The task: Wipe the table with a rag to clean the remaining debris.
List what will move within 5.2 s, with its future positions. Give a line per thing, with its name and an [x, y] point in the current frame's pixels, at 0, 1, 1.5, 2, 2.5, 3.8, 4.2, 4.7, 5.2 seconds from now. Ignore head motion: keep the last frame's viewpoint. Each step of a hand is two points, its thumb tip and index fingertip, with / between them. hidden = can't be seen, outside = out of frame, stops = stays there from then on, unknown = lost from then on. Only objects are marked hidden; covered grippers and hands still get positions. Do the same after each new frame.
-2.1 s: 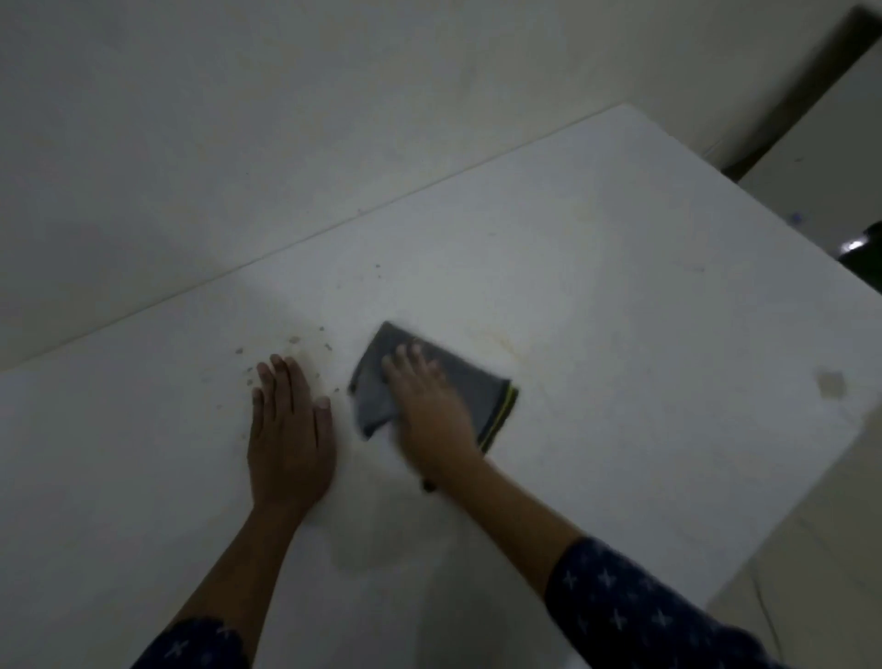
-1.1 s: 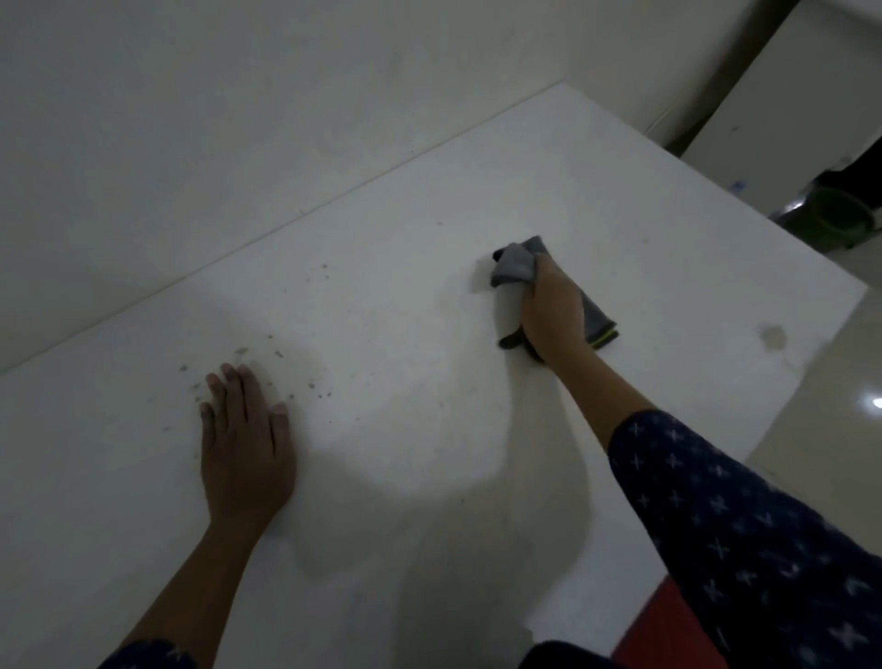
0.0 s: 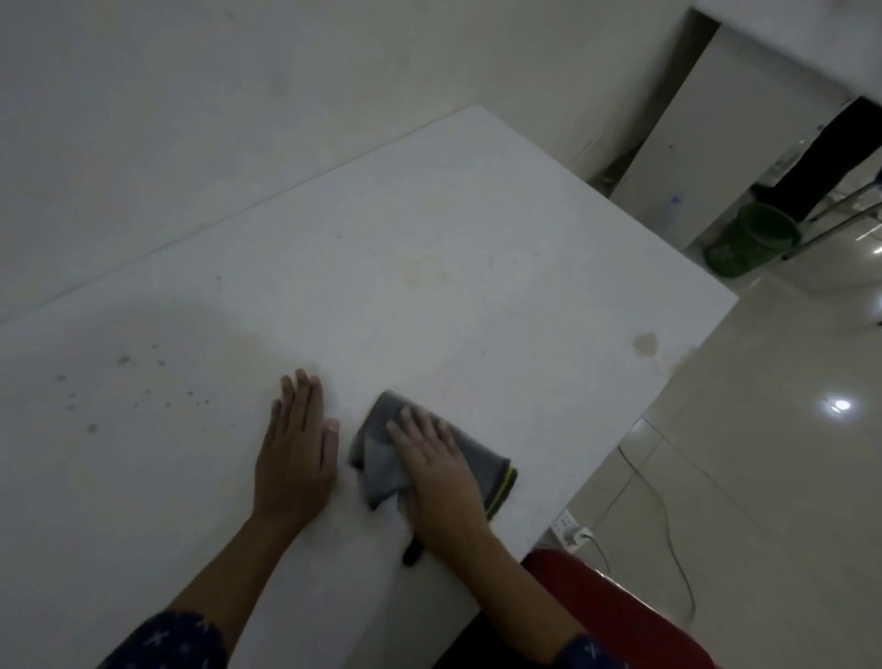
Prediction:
gray rag with yellow trim: [430, 461] [516, 267] [411, 296] [337, 336] [445, 203] [360, 314] [506, 214] [473, 219] [488, 286]
left hand: [337, 419]/[310, 383] [323, 327]/[296, 300] [317, 329]/[290, 306] [210, 324]/[173, 303] [201, 323]/[170, 300] [271, 321]/[236, 300] [361, 303]/[339, 281] [392, 278]/[368, 268] [417, 272]/[394, 267]
right hand: [416, 460]/[404, 405] [500, 261]/[500, 238] [399, 304]/[374, 261] [314, 352]/[284, 315] [430, 193]/[435, 178] [345, 306]/[324, 261] [484, 203]/[486, 181] [454, 207]/[455, 179] [468, 268]/[445, 276]

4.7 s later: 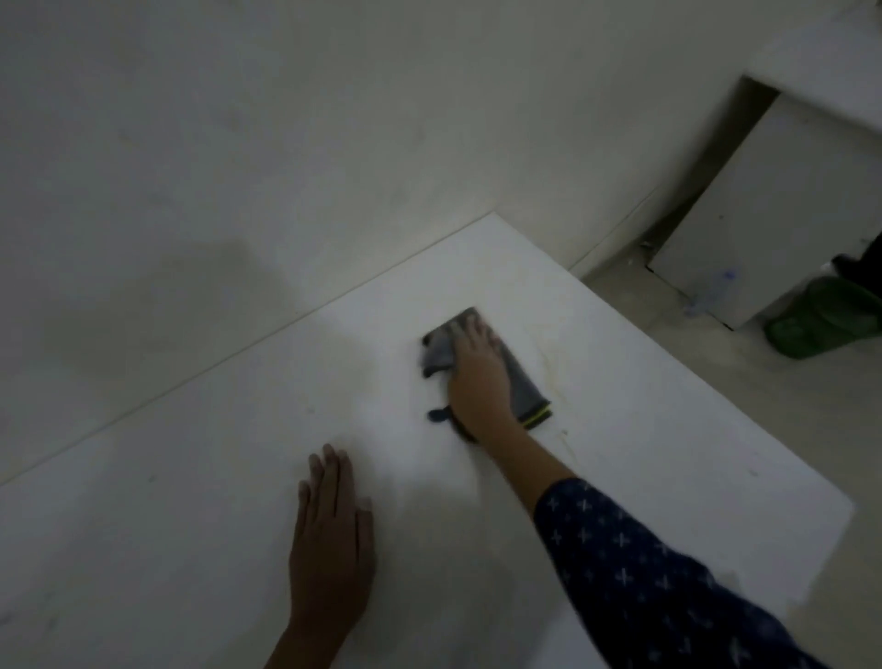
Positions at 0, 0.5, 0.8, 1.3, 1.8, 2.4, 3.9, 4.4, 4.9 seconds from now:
gray rag with yellow trim: [482, 375] [495, 505] [571, 433] [531, 471] [599, 397] [601, 331] [448, 301] [523, 261] [731, 435]
left hand: [365, 495]/[342, 460] [400, 478]/[378, 449] [398, 481]/[378, 443] [426, 447]/[408, 399] [466, 381]/[444, 356] [465, 382]/[445, 350] [456, 384]/[434, 357] [456, 381]/[434, 352] [455, 401]/[430, 369]
right hand: [458, 362]/[460, 322] [467, 487]/[439, 480] [543, 411]/[543, 363] [509, 462]/[487, 411] [579, 393]/[565, 344] [583, 334]/[584, 310] [439, 300]/[410, 270] [513, 247]/[512, 219] [706, 405]/[712, 379]

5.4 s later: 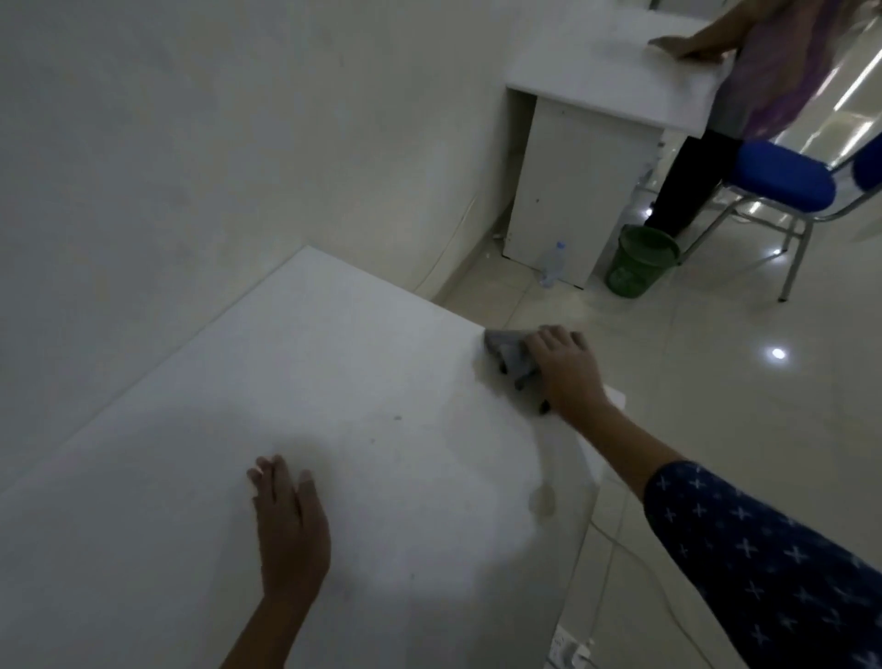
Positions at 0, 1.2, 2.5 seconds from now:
gray rag with yellow trim: [526, 363] outside hidden
right hand: [529, 363]/[530, 345] outside unknown

